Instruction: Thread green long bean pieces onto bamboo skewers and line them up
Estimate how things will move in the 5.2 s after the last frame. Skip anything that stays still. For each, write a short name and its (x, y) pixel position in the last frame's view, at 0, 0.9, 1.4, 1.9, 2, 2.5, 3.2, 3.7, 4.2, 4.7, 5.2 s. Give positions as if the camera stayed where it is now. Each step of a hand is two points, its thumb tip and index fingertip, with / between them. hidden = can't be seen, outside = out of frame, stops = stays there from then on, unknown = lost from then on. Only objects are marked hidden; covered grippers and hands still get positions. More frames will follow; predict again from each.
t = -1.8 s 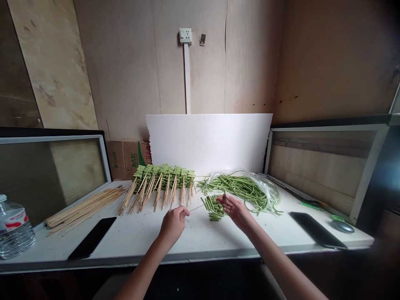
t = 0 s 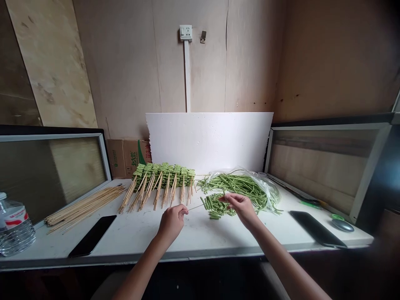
green bean piece: (224, 196) (213, 200) hidden hidden hidden hidden hidden hidden hidden hidden hidden
right hand: (226, 196)/(223, 197) (216, 204)/(214, 199) (216, 217)/(215, 219) (220, 200)/(220, 200) (223, 197)/(221, 198) (225, 193)/(221, 195) (226, 193)/(222, 195) (224, 196)/(221, 197) (223, 197)/(220, 197) (221, 199)/(219, 199) (218, 201)/(217, 201)

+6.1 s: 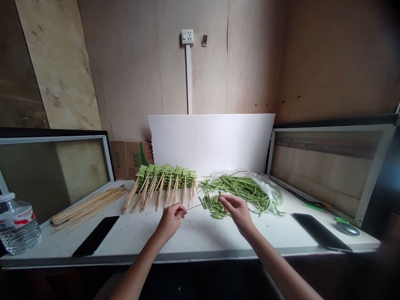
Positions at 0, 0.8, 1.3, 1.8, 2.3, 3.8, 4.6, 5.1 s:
green bean piece: (220, 197) (213, 203) (212, 205) (212, 205) hidden hidden hidden hidden
right hand: (221, 199)/(219, 198) (214, 204)/(213, 206) (212, 207)/(211, 206) (213, 206)/(211, 207) (218, 215)/(218, 217) (225, 198)/(220, 198) stops

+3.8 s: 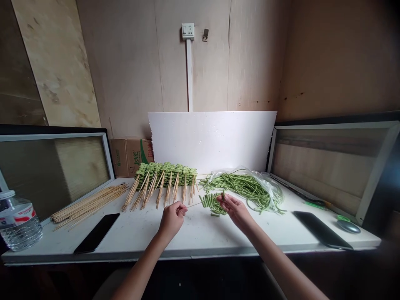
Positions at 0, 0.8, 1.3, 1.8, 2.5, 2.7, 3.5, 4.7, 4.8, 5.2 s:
right hand: (226, 195)/(221, 196) (225, 196)/(220, 195) (226, 194)/(223, 194) (222, 197)/(220, 196) (221, 197)/(218, 197) (222, 197)/(218, 197) (221, 197)/(219, 195) (217, 202)/(214, 202) (216, 209)/(214, 210) (217, 213)/(216, 216)

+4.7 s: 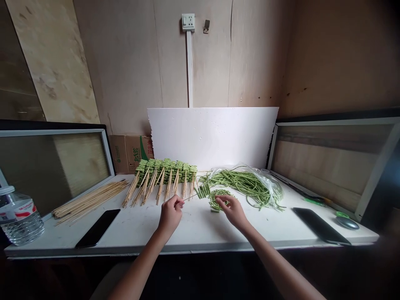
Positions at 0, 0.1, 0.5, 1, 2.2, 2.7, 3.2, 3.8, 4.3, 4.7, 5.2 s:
bamboo skewer with bean pieces: (196, 194) (196, 195) (199, 199) (199, 197) (203, 200) (203, 200) (203, 199) (204, 200) (206, 200) (198, 194) (199, 197)
left hand: (180, 203)/(182, 207) (180, 203)/(182, 207) (183, 206)/(184, 210) (184, 205)/(185, 208) (187, 207)/(189, 212) (185, 207)/(188, 212) (185, 205)/(187, 210) (187, 207)/(188, 212) (188, 207)/(190, 212) (183, 203)/(185, 207) (183, 205)/(185, 209)
right hand: (217, 199)/(214, 199) (216, 205)/(214, 207) (217, 210)/(216, 212) (226, 191)/(221, 195) (226, 190)/(222, 192) (225, 191)/(222, 193) (225, 191)/(222, 191) (224, 193)/(221, 192) (221, 195)/(220, 194) (223, 194)/(221, 194) (223, 208)/(220, 209)

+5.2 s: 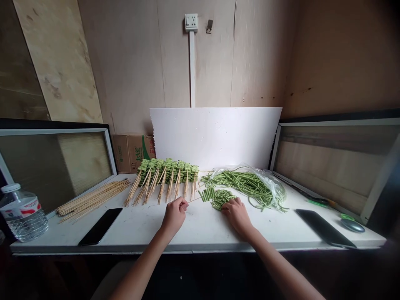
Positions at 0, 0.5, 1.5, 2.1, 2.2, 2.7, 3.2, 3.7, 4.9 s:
green bean piece: hidden hidden (227, 191) (225, 192) (224, 192) (223, 194) (223, 194) (219, 199) hidden
right hand: (225, 208)/(222, 210) (224, 208)/(223, 213) (231, 190)/(227, 190) (228, 192)/(224, 192) (228, 192)/(224, 192) (226, 193)/(222, 193) (226, 192)/(223, 194) (221, 197)/(219, 200) (219, 209)/(217, 206)

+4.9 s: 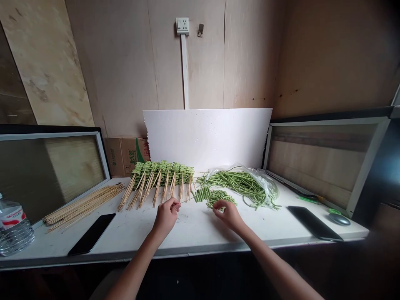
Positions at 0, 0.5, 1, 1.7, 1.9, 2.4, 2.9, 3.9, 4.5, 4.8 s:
bamboo skewer with bean pieces: (193, 197) (195, 197) (195, 198) (196, 201) (196, 200) (196, 202) (197, 202) (199, 203) (200, 199) (199, 200)
green bean piece: (214, 210) (215, 200) (220, 192) (218, 194) (218, 193) (218, 195) (217, 196) (216, 197) (216, 193) (215, 193)
left hand: (178, 204)/(180, 208) (181, 203)/(183, 208) (181, 203)/(183, 209) (181, 205)/(183, 211) (181, 205)/(183, 211) (180, 207)/(182, 212) (181, 207)/(184, 213) stops
right hand: (214, 209)/(212, 206) (216, 198)/(215, 197) (222, 191)/(217, 193) (220, 192)/(215, 193) (220, 192)/(216, 194) (219, 194)/(216, 193) (218, 195)/(216, 195) (218, 195)/(216, 196) stops

